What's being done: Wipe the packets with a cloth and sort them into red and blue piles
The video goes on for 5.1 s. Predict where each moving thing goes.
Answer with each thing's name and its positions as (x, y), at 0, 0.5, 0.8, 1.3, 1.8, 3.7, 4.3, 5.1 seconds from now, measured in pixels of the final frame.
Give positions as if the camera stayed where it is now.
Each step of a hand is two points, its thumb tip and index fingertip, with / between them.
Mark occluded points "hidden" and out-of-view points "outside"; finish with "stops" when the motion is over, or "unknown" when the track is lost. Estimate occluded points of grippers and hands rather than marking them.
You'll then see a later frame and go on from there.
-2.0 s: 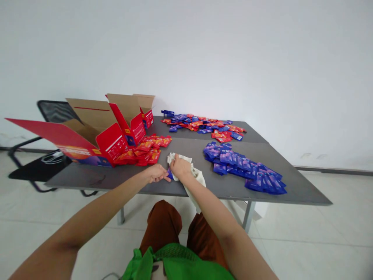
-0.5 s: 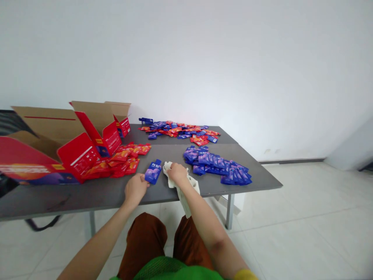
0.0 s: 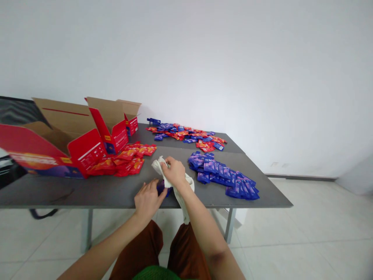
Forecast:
white cloth: (180, 184) (171, 177) (176, 184) (178, 178) (182, 192) (187, 202) (182, 191) (183, 190)
blue packet: (161, 186) (159, 179) (162, 170) (154, 182) (155, 173) (216, 157) hidden hidden
left hand: (165, 188)/(160, 184) (153, 178)/(156, 180) (151, 180)/(152, 177) (151, 178)/(153, 178) (157, 178)/(153, 179) (216, 155)/(210, 155) (166, 137)/(161, 136) (174, 135)/(173, 136)
right hand: (163, 162)/(165, 163) (164, 163)/(165, 166) (150, 180)/(153, 179) (156, 170)/(158, 168) (154, 194)/(155, 193) (174, 178)/(169, 192) (165, 188)/(167, 184) unknown

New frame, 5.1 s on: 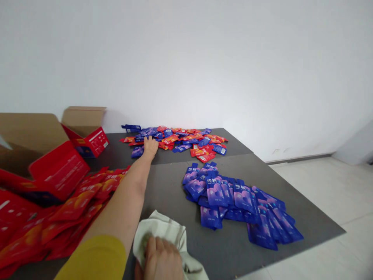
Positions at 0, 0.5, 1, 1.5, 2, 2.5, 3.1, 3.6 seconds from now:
white cloth: (178, 257) (179, 255) outside (162, 260) (163, 235) (174, 232) (158, 267) (158, 270)
red packet: hidden (145, 137) (118, 234) (140, 229) (134, 234) (131, 257) (137, 230) (136, 234)
left hand: (156, 145)/(157, 146) (137, 136)/(134, 140) (107, 251)/(110, 250) outside outside/(133, 273) outside/(114, 266) (122, 250)/(128, 242) (119, 268)/(124, 261)

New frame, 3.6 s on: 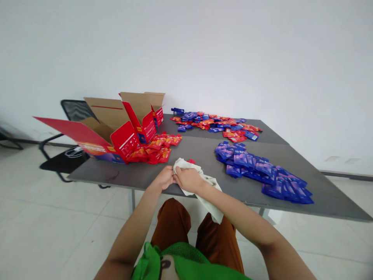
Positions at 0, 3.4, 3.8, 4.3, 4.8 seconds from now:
white cloth: (201, 180) (205, 181) (205, 181) (206, 181) (216, 182)
right hand: (175, 177)/(178, 173) (184, 170)/(187, 170) (184, 168)/(187, 167) (182, 173)/(185, 170) (200, 158)/(205, 160)

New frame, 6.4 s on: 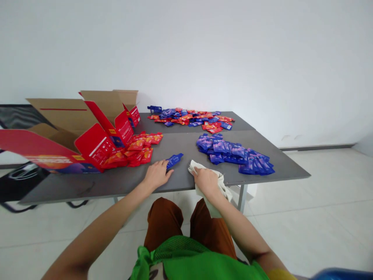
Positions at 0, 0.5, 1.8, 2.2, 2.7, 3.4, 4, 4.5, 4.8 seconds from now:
white cloth: (214, 184) (206, 180) (201, 179) (197, 168) (199, 174) (186, 186) (186, 180) (194, 177) (200, 180)
blue packet: (174, 161) (188, 140) hidden hidden hidden hidden hidden hidden hidden
blue packet: (169, 124) (169, 124) (169, 124) (168, 122) (176, 127) (183, 157) (181, 157) (172, 164) (172, 163)
left hand: (171, 169)/(168, 161) (179, 139)/(181, 137) (173, 123)/(170, 123) (176, 124)/(171, 122) (176, 130)/(172, 125) (171, 163)/(173, 161) (167, 167)/(169, 158) (167, 164)/(167, 158) (168, 165)/(166, 159)
right hand: (192, 172)/(195, 171) (191, 175)/(190, 172) (185, 166)/(183, 164) (185, 169)/(182, 163) (185, 165)/(184, 163) (172, 161)/(173, 163) (167, 164)/(171, 165) (183, 157)/(185, 160) (181, 172)/(180, 174)

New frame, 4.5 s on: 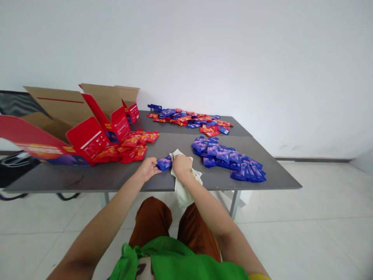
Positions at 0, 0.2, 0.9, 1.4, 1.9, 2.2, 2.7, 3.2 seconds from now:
white cloth: (185, 179) (191, 182) (175, 180) (182, 171) (185, 171) (185, 170) (192, 188) (193, 184)
blue packet: (164, 163) (165, 162) (172, 159) (173, 156) (174, 156) (177, 153) (172, 155) (178, 137)
left hand: (159, 163)/(161, 158) (161, 164)/(159, 158) (163, 180)/(163, 182) (157, 179)/(155, 183) (157, 180)/(162, 183) (155, 168)/(157, 170) (171, 160)/(164, 157) (171, 138)/(172, 137)
right hand: (176, 158)/(178, 160) (172, 172)/(171, 174) (153, 169)/(155, 166) (159, 172)/(161, 167) (159, 168)/(163, 165) (162, 161)/(166, 160) (175, 170)/(178, 173) (175, 172)/(178, 173)

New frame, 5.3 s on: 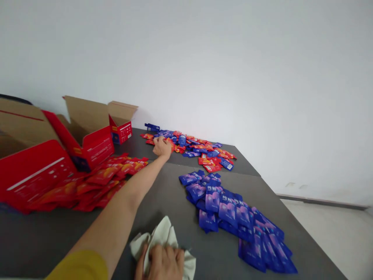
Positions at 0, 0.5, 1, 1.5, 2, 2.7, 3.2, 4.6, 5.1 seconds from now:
white cloth: hidden (171, 266) (174, 277) (169, 278) (162, 248) (162, 255) (162, 262) outside (150, 258)
red packet: (170, 144) (150, 179) (153, 202) (156, 229) (146, 229) (144, 228) (166, 210) (154, 200) hidden
left hand: (165, 141)/(165, 140) (151, 149)/(146, 145) unknown

